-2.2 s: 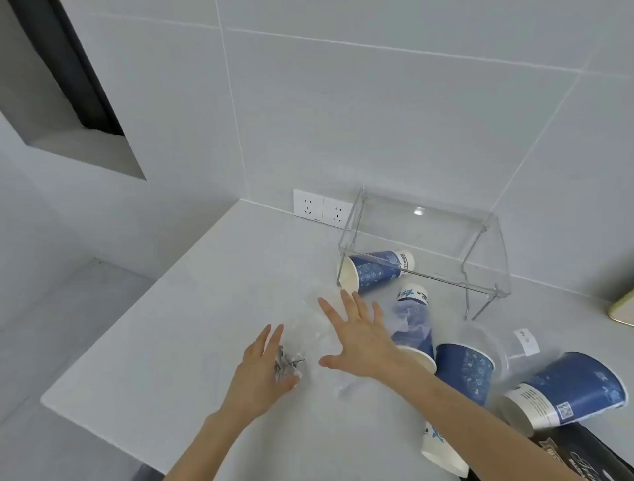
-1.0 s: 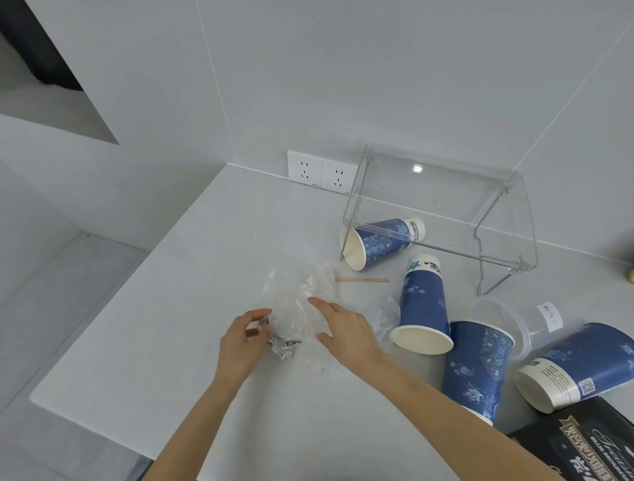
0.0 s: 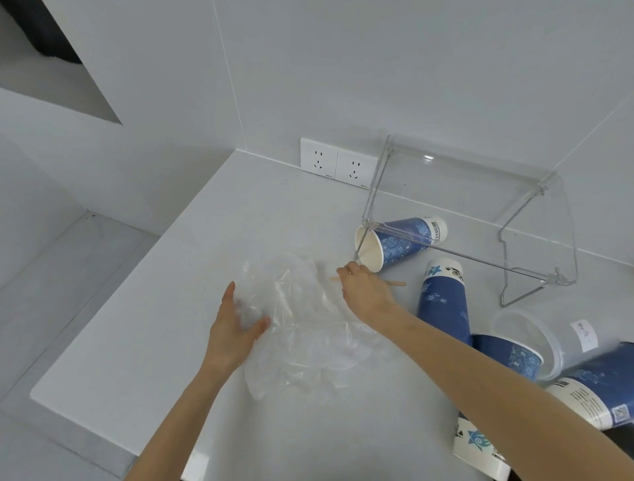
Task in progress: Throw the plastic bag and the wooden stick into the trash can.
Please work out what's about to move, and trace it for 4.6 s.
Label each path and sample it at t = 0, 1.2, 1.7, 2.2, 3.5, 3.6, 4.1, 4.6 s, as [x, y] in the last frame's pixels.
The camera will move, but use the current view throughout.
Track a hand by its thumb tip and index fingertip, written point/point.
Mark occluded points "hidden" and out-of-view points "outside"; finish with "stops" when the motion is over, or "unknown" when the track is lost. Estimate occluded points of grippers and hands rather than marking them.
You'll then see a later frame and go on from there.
clear plastic bag: [302, 327] [287, 358] [250, 414] outside outside outside outside [182, 473]
wooden stick: [369, 281] [342, 305] [306, 346] outside outside outside [161, 468] [177, 457]
left hand: [270, 315]/[233, 279] [246, 339]/[204, 300] [197, 401]/[137, 364] outside outside outside outside [172, 466]/[150, 463]
right hand: [351, 284]/[340, 268] [337, 269]/[333, 267] [330, 295]/[334, 294] [206, 416]/[200, 428] outside outside [187, 465]/[186, 464] [198, 452]/[198, 450]

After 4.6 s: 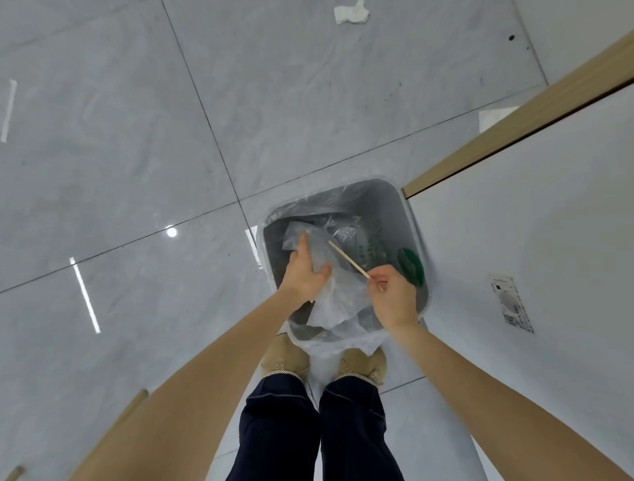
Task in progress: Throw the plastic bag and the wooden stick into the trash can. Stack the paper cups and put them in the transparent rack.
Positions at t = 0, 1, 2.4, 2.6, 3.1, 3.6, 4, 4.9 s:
clear plastic bag: [332, 280] [345, 273] [345, 273] [345, 273] [345, 273] hidden hidden hidden
left hand: [328, 260]/[302, 226] [340, 294]/[318, 240] unknown
right hand: [372, 278]/[369, 274] [377, 299]/[392, 239] unknown

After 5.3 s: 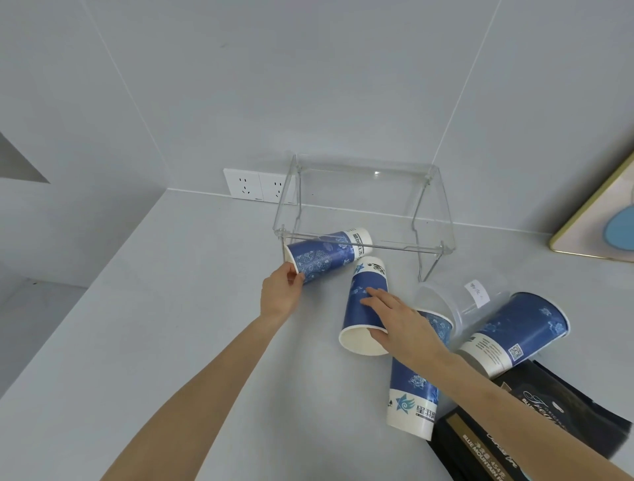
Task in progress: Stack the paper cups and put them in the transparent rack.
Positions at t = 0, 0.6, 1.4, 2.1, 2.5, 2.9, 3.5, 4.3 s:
blue paper cup: [326, 255] [297, 280] [272, 313] [274, 321] [275, 321] [276, 322] [289, 318] [310, 299]
blue paper cup: [365, 304] [386, 309] [298, 226] [267, 289] [272, 292] [271, 294] [286, 290] [307, 266]
left hand: [298, 272]/[296, 278] [264, 273]/[266, 268] [261, 316]/[255, 279] [275, 319]/[250, 268] [278, 319]/[252, 269] [278, 318]/[250, 265] [288, 315]/[264, 263] [303, 285]/[285, 241]
right hand: [368, 321]/[359, 290] [389, 277]/[380, 276] [317, 172]/[313, 194] [283, 237]/[273, 245] [287, 254]/[273, 247] [290, 272]/[279, 250] [307, 306]/[306, 260] [323, 289]/[329, 250]

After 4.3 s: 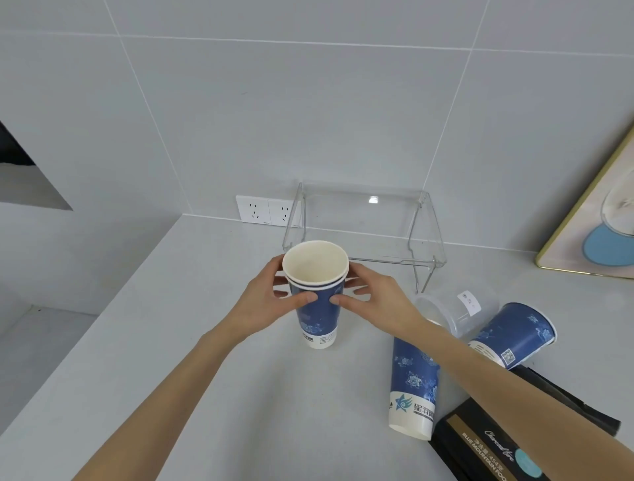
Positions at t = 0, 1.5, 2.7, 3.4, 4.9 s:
blue paper cup: [318, 307] [317, 174] [312, 163] stops
blue paper cup: [316, 276] [318, 142] [316, 137] stops
blue paper cup: [416, 379] [416, 379] [416, 379] [400, 371] [375, 341]
blue paper cup: [511, 338] [511, 338] [511, 338] [508, 342] [442, 265]
left hand: [312, 292]/[296, 254] [313, 148]/[302, 130] [400, 280]/[392, 238] [444, 354]/[413, 307] [396, 350]/[360, 302]
right hand: [331, 295]/[334, 262] [326, 158]/[334, 141] [455, 280]/[451, 237] [520, 328]/[519, 300] [453, 238]/[437, 226]

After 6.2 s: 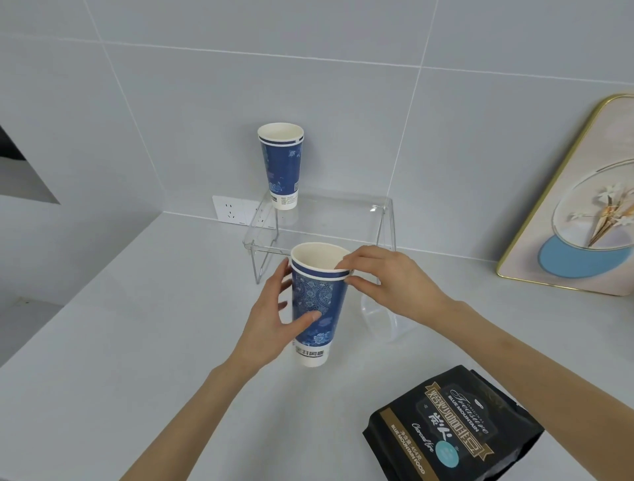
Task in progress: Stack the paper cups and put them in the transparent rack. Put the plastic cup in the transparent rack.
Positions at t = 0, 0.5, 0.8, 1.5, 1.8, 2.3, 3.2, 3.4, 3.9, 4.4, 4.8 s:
blue paper cup: [317, 310] [320, 227] [325, 196] [324, 181] stops
blue paper cup: [320, 269] [319, 184] [324, 156] [325, 148] stops
clear plastic cup: [389, 317] [389, 317] [389, 317] [389, 317] [389, 317] [389, 317] [389, 317] [398, 316] [385, 322] [345, 319] [314, 322]
left hand: [319, 310]/[290, 256] [301, 203]/[304, 180] [303, 166]/[307, 156] [314, 169]/[316, 142] [315, 167]/[315, 138] [316, 172]/[314, 133] [399, 323]/[379, 299] [410, 334]/[388, 317] [386, 326]/[389, 328] [337, 321]/[340, 315] [311, 336]/[318, 317]
right hand: [347, 277]/[337, 265] [343, 191]/[333, 181] [345, 167]/[336, 159] [343, 157]/[333, 153] [341, 153]/[332, 149] [352, 174]/[352, 136] [425, 313]/[411, 273] [422, 322]/[407, 283] [401, 324]/[397, 289] [360, 295]/[354, 299] [333, 307]/[334, 302]

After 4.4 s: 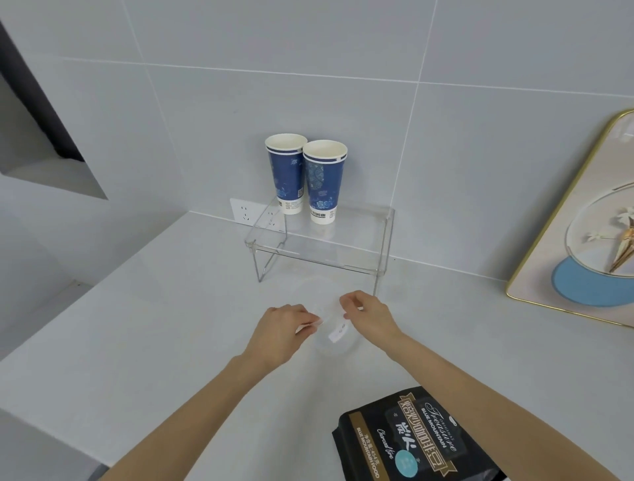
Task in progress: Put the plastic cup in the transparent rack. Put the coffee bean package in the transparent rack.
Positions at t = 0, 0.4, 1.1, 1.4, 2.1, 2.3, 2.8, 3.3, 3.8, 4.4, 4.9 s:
clear plastic cup: [329, 319] [299, 320] [288, 296] [275, 237] [280, 200] stops
left hand: [315, 319]/[321, 314] [289, 330]/[300, 314] [278, 304]/[263, 252] [264, 243]/[250, 198] [271, 197]/[258, 167] [273, 194]/[259, 168] [272, 195]/[260, 167] [268, 197]/[252, 167] [266, 212]/[270, 192] [347, 328]/[348, 306] [409, 412]/[398, 381]
right hand: [342, 296]/[338, 300] [316, 306]/[321, 302] [309, 272]/[309, 271] [298, 210]/[299, 213] [300, 177]/[296, 179] [301, 176]/[298, 179] [301, 176]/[301, 180] [301, 178]/[297, 190] [323, 231]/[321, 222] [419, 337]/[414, 319] [479, 402]/[475, 394]

